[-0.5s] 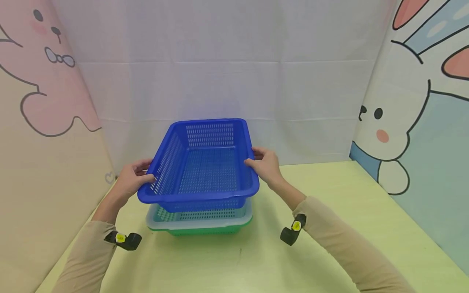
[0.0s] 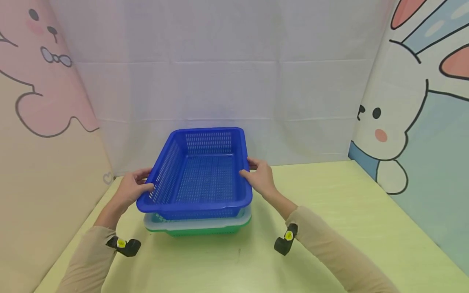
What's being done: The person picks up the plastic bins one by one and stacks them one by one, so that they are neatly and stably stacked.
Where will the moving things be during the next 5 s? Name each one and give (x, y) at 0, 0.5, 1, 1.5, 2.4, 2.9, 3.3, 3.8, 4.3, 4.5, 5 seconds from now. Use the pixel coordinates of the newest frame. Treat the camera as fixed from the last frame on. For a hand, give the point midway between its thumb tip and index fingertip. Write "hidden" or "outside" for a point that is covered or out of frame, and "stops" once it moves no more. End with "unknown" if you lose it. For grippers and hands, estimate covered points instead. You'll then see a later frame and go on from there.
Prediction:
blue plastic basket: (201, 175) (200, 181) (202, 184) (202, 187) (203, 187) (203, 188) (203, 188) (203, 188) (210, 188) (212, 188) (221, 188)
white plastic basket: (197, 224) (197, 224) (197, 224) (197, 224) (197, 224) (197, 224) (197, 224) (197, 228) (205, 229) (209, 229) (218, 229)
green plastic basket: (200, 232) (200, 232) (200, 232) (200, 232) (200, 232) (200, 232) (200, 232) (201, 232) (208, 233) (212, 233) (220, 233)
left hand: (151, 177) (152, 183) (153, 187) (155, 191) (157, 189) (158, 189) (158, 189) (158, 189) (164, 190) (167, 190) (175, 190)
right hand: (243, 165) (241, 172) (242, 175) (243, 178) (243, 178) (242, 178) (243, 178) (243, 178) (249, 179) (252, 179) (260, 178)

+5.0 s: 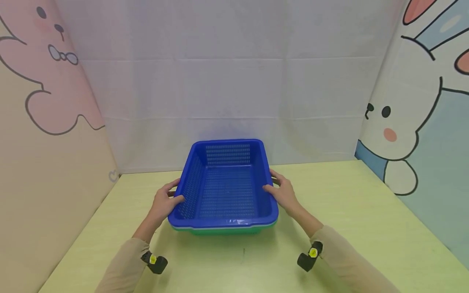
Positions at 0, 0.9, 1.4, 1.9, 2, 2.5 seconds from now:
blue plastic basket: (226, 186) (241, 185) (248, 184) stops
white plastic basket: (224, 228) (243, 226) (250, 226) stops
green plastic basket: (225, 232) (243, 230) (250, 230) stops
left hand: (180, 188) (196, 187) (203, 187) stops
right hand: (265, 178) (281, 177) (287, 176) stops

